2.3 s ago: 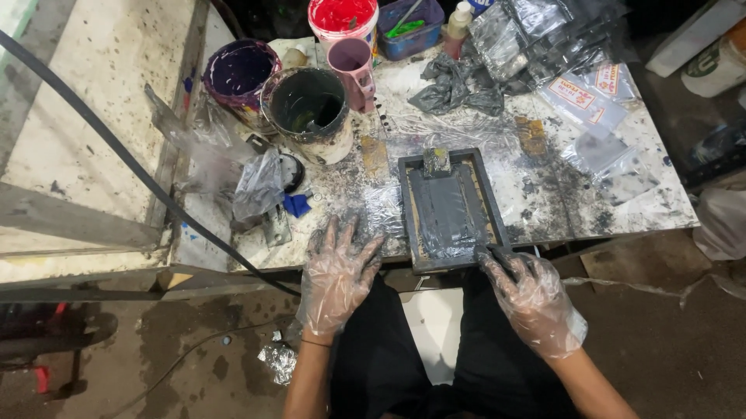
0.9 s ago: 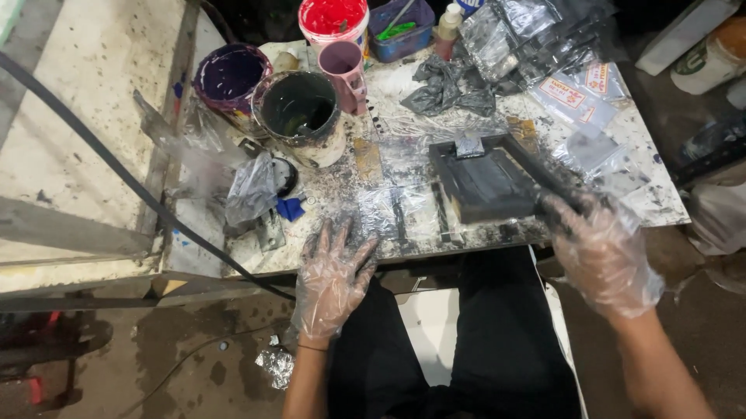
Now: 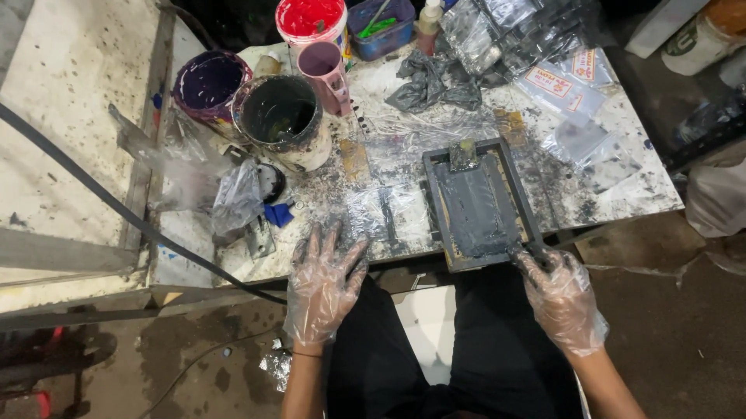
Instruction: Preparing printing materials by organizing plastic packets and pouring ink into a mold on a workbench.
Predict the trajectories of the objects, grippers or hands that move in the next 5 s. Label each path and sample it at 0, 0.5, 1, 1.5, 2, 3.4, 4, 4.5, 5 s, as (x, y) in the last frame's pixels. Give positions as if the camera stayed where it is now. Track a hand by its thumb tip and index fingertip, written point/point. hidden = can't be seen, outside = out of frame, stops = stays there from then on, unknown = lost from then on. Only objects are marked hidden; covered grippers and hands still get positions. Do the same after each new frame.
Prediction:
small ink-covered squeegee: (463, 156) (463, 156) (463, 156) (477, 151) (467, 160) (486, 155) (480, 187) (479, 194) (484, 164)
left hand: (365, 269)/(367, 242) (366, 269)/(367, 244) (347, 242)/(338, 213) (440, 187)/(436, 150) (439, 186)/(437, 148) (438, 187)/(437, 149) (436, 189)/(436, 150) (436, 189)/(436, 151) (441, 184)/(437, 148)
right hand: (527, 268)/(519, 255) (517, 275)/(513, 264) (509, 177)/(491, 154) (495, 157)/(482, 138) (492, 174)/(474, 153) (486, 178)/(469, 164) (488, 189)/(481, 174) (492, 197)/(476, 188) (493, 189)/(476, 172)

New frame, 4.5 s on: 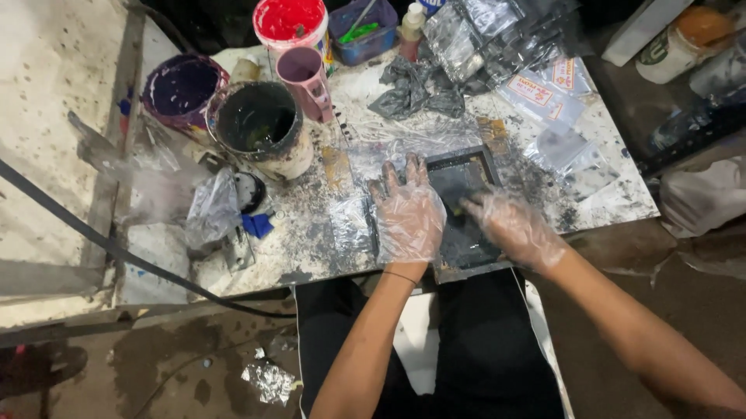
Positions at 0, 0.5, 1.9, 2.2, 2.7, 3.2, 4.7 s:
small ink-covered squeegee: (464, 207) (468, 176) (476, 233) (475, 187) (475, 228) (455, 163) (450, 166)
left hand: (421, 202)/(420, 163) (425, 198)/(420, 161) (421, 199)/(418, 166) (424, 198)/(420, 165) (420, 198)/(418, 164) (422, 198)/(419, 165) (352, 238)/(332, 203)
right hand: (476, 207)/(461, 198) (477, 199)/(461, 182) (503, 243)/(483, 232) (494, 207)/(475, 197) (507, 236)/(477, 217) (470, 168)/(459, 157) (506, 285)/(479, 267)

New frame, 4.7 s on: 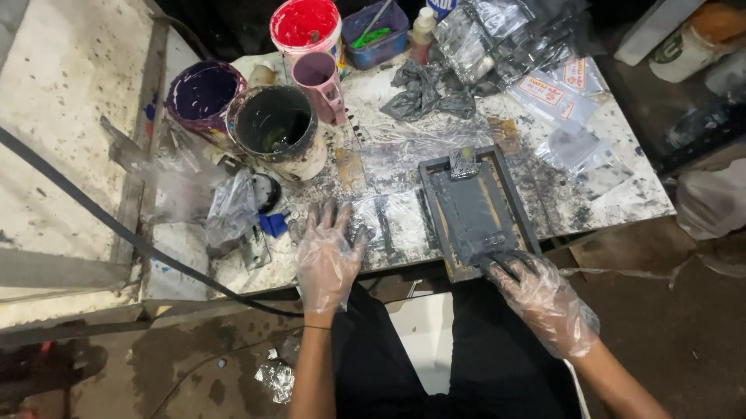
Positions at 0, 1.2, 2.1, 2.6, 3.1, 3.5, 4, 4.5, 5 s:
dark gray screen printing frame: (478, 212) (482, 210) (485, 210) (486, 210) (490, 203) (491, 196) (488, 174) (433, 148) (421, 127)
left hand: (366, 233)/(346, 200) (366, 237)/(345, 202) (368, 237)/(345, 204) (341, 230)/(338, 202) (368, 238)/(350, 213) (367, 237)/(348, 212) (365, 237)/(344, 206) (341, 226)/(339, 204) (350, 208)/(345, 200)
right hand: (519, 282)/(491, 264) (517, 274)/(493, 258) (526, 266)/(502, 253) (519, 265)/(502, 250) (508, 267)/(502, 249) (506, 252)/(496, 232) (551, 218)/(512, 175) (488, 162)/(479, 132) (497, 127)/(470, 107)

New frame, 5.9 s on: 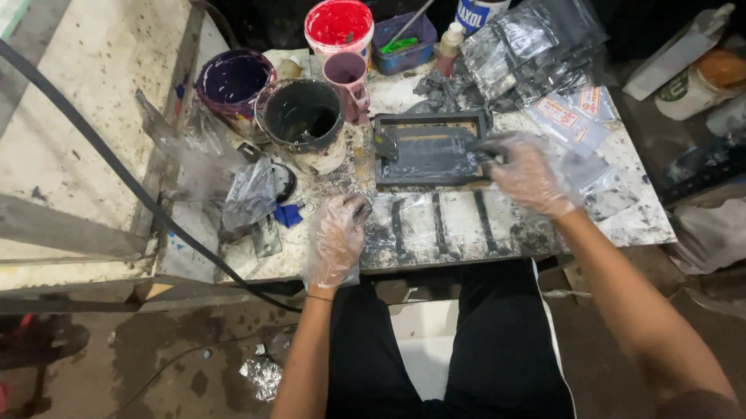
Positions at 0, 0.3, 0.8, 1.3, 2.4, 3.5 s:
clear plastic sheet with dark printed stripes: (438, 226) (439, 228) (441, 223) (447, 224) (551, 15) (544, 44)
left hand: (364, 216)/(365, 204) (358, 225)/(366, 206) (354, 225)/(360, 204) (361, 211)/(359, 202) (467, 32)/(450, 39) (485, 59)/(487, 32)
right hand: (478, 167)/(472, 155) (432, 185)/(432, 185) (510, 181)/(497, 170) (541, 192)/(547, 190) outside (664, 66)/(678, 68)

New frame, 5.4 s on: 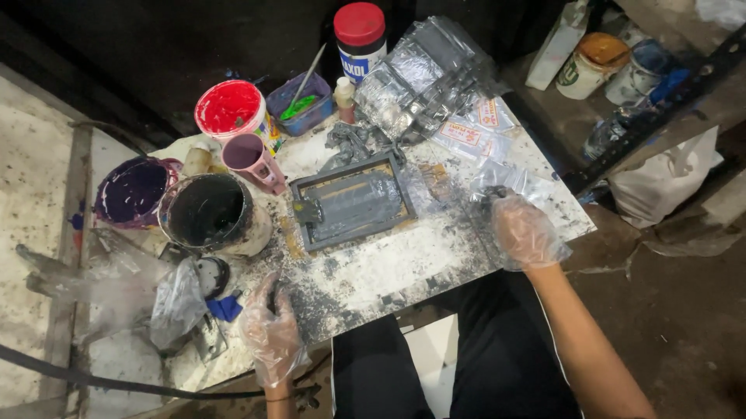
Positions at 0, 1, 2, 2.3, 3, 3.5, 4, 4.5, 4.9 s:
blank clear plastic sheet: (513, 186) (514, 178) (523, 149) (519, 170) (543, 164) (544, 161) (533, 163) (513, 155) (514, 179)
left hand: (276, 290)/(274, 275) (277, 293)/(275, 275) (294, 289)/(283, 274) (458, 222)/(447, 202) (536, 149)/(519, 131) (527, 145)/(535, 116) (509, 132)/(524, 106) (478, 107)/(480, 89) (514, 119)/(513, 108)
right hand: (501, 208)/(499, 207) (526, 202)/(519, 188) (556, 139)/(561, 136) (553, 145)/(563, 133) (572, 134)/(577, 125) (571, 151)/(582, 137) (554, 169)/(564, 165) (561, 157)/(559, 150) (561, 213)/(487, 195)

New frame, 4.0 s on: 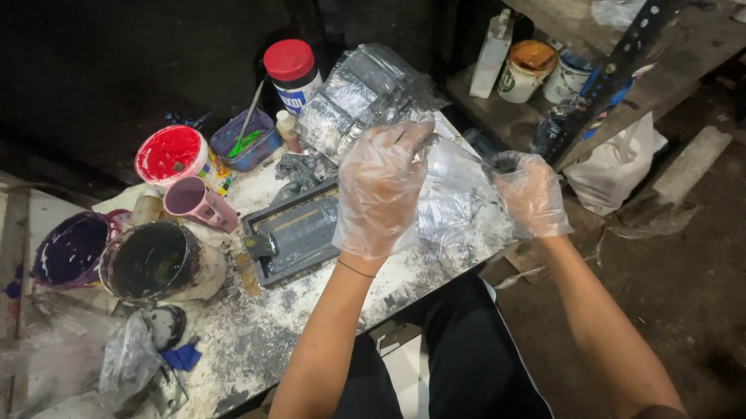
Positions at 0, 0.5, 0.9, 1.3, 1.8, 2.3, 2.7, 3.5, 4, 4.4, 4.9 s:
blank clear plastic sheet: (457, 175) (431, 171) (430, 195) (375, 225) (344, 291) (348, 295) (350, 290) (348, 293) (350, 295) (349, 297) (321, 309)
left hand: (416, 152)/(422, 127) (369, 135)/(367, 119) (383, 148)/(384, 138) (289, 173)/(290, 171) (269, 299)/(256, 300) (275, 337)/(263, 334) (276, 331)/(263, 335) (269, 335)/(259, 364) (263, 331)/(255, 350) (260, 341)/(253, 372) (283, 346)/(281, 320)
right hand: (486, 175)/(495, 170) (488, 164)/(487, 157) (492, 218)/(427, 208) (486, 250)/(399, 211) (410, 281)/(415, 274) (416, 267)/(435, 266) (419, 259)/(435, 260) (420, 259)/(438, 253) (434, 255)/(452, 252) (430, 254)/(444, 247) (368, 301)/(360, 282)

